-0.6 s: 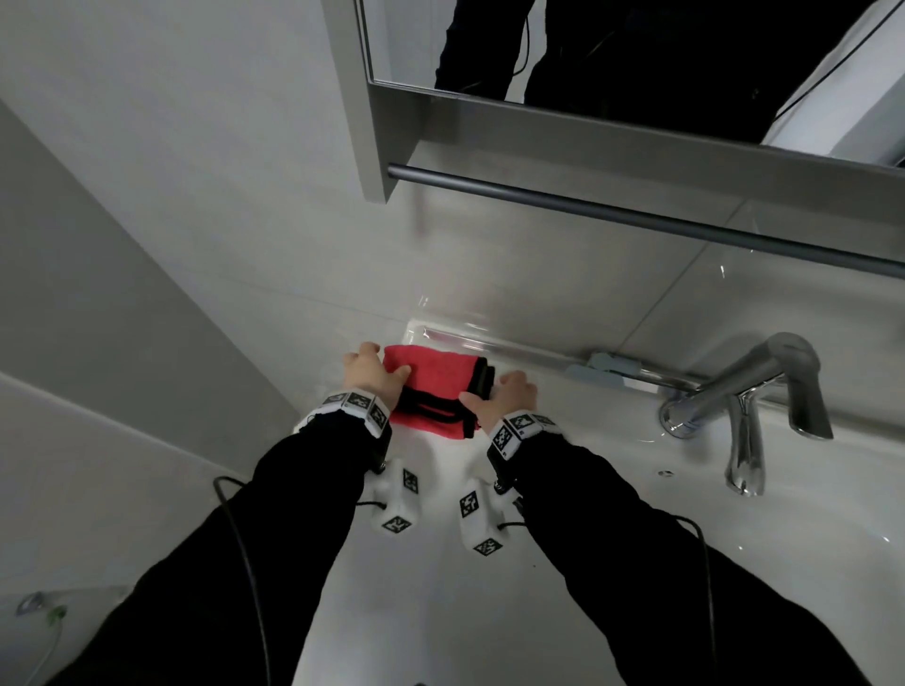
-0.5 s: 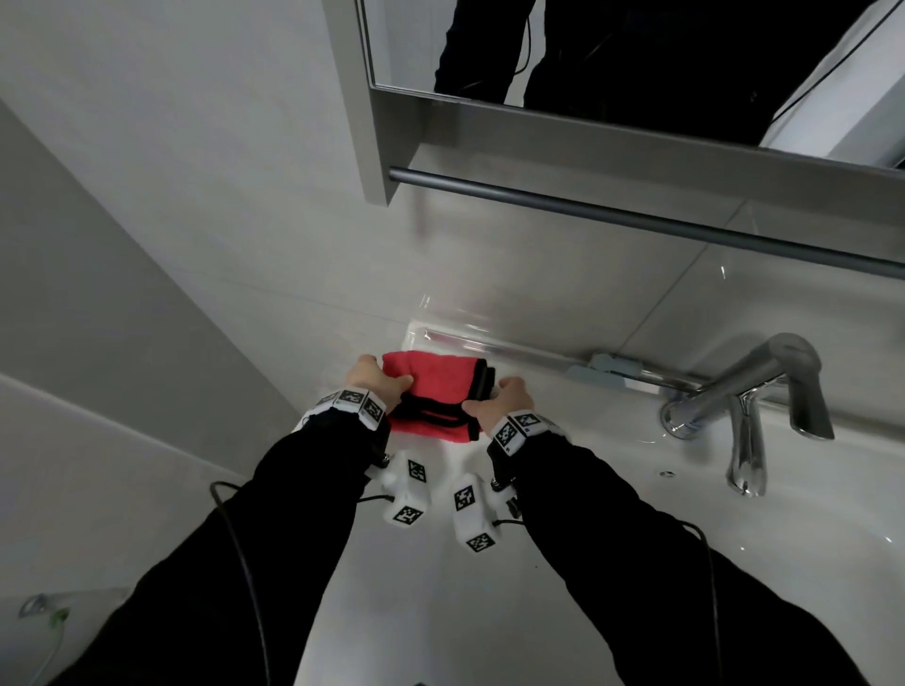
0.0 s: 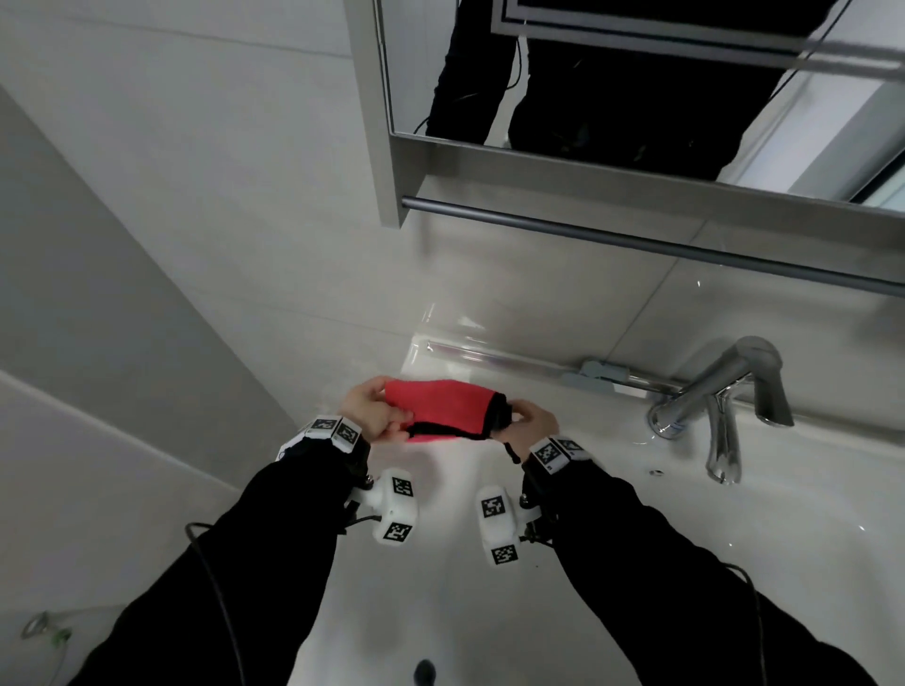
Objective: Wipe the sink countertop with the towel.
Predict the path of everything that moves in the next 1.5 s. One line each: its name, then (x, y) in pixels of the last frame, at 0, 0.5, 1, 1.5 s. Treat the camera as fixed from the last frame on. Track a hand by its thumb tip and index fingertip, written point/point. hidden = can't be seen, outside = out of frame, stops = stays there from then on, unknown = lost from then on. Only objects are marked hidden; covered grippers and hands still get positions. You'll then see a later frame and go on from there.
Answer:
left hand: (408, 425)/(407, 393) (411, 397)/(402, 380) (399, 397)/(406, 378) (394, 358)/(396, 381)
right hand: (484, 438)/(493, 414) (529, 429)/(508, 411) (477, 416)/(477, 396) (510, 401)/(515, 405)

